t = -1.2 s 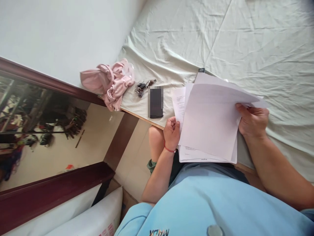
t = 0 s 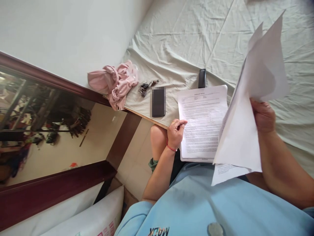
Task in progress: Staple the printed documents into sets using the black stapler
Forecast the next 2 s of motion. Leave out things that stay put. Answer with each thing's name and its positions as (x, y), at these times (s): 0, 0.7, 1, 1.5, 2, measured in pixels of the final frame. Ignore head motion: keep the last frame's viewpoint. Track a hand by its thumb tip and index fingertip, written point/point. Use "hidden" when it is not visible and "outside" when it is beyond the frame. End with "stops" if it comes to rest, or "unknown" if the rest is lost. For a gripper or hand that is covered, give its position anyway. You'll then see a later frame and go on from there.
stack of printed documents: (202, 125) (199, 124) (186, 114) (198, 154) (198, 155)
sheaf of white paper sheets: (248, 108) (244, 108) (221, 112) (216, 115) (215, 116)
left hand: (184, 124)/(188, 123) (183, 124)/(188, 123) (183, 124)/(188, 124) (182, 122)/(183, 118) (186, 123)/(178, 116)
right hand: (248, 100)/(251, 99) (247, 101)/(246, 97) (238, 103)/(245, 96) (236, 104)/(242, 103) (237, 103)/(243, 102)

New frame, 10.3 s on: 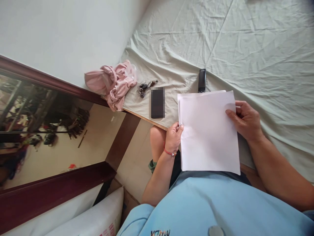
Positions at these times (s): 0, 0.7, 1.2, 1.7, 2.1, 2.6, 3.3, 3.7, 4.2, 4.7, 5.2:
stack of printed documents: (209, 132) (208, 132) (210, 129) (215, 136) (215, 139) (215, 139) (217, 141) (218, 141) (218, 144) (217, 141) (218, 141)
left hand: (187, 124)/(183, 129) (179, 122)/(180, 121) (178, 124)/(179, 121) unknown
right hand: (225, 111)/(227, 105) (232, 108)/(235, 107) (239, 104)/(243, 101) (234, 107)/(239, 101) (234, 100)/(231, 89) (207, 95)/(201, 101) (196, 106)/(187, 101) (194, 105)/(198, 110) (194, 106)/(185, 109) (200, 101)/(205, 108) (200, 101)/(195, 101)

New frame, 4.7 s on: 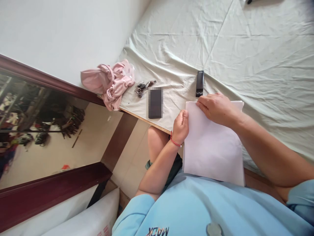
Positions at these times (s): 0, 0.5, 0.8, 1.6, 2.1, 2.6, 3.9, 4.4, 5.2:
left hand: (189, 110)/(187, 119) (192, 111)/(190, 121) (192, 114)/(190, 122) (189, 117)/(187, 125) (188, 117)/(188, 124) (189, 117)/(189, 124) (190, 117)/(188, 124) (186, 116)/(186, 124) (188, 118)/(187, 126)
right hand: (198, 103)/(203, 109) (197, 103)/(193, 103) (198, 100)/(193, 101) (198, 105)/(193, 106) (201, 104)/(198, 109) (202, 101)/(199, 104) (198, 100)/(195, 105) stops

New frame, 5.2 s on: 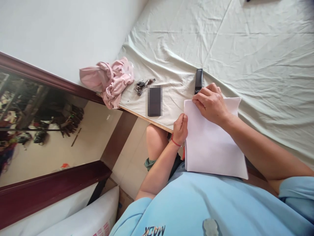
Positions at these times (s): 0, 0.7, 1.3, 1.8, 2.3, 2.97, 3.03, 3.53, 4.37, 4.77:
stack of printed documents: (214, 138) (214, 139) (213, 133) (214, 132) (214, 132) (210, 136) (209, 137) (208, 133) (207, 126) (208, 123)
black stapler: (199, 81) (199, 81) (199, 81) (198, 85) (197, 88) (198, 80) stops
left hand: (187, 115)/(186, 124) (190, 114)/(186, 123) (190, 109)/(187, 118) (193, 107)/(190, 114) (193, 110)/(191, 115) (186, 114)/(186, 122) (185, 115)/(184, 124) (180, 117)/(178, 127) (185, 122)/(184, 130) (185, 121)/(188, 123)
right hand: (195, 98)/(192, 103) (197, 99)/(198, 105) (205, 86)/(205, 89) (188, 77)/(187, 72) (192, 80)/(189, 73) (201, 67)/(201, 64) (208, 67)/(208, 62) (230, 103)/(226, 102) (227, 110)/(231, 108) (231, 108)/(238, 108)

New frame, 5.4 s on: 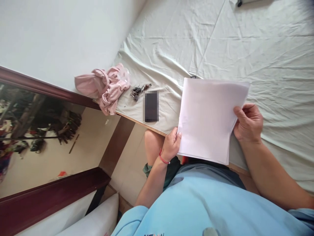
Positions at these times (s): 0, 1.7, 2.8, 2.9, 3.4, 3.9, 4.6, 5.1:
stack of printed documents: (209, 119) (204, 132) (203, 128) (203, 132) (204, 130) stops
right hand: (234, 108)/(241, 109) (242, 106)/(245, 107) (244, 134)/(240, 136) (252, 142)/(241, 146) (230, 107)/(233, 107) (225, 110)/(228, 106) (221, 113)/(226, 112) (223, 112)/(227, 109)

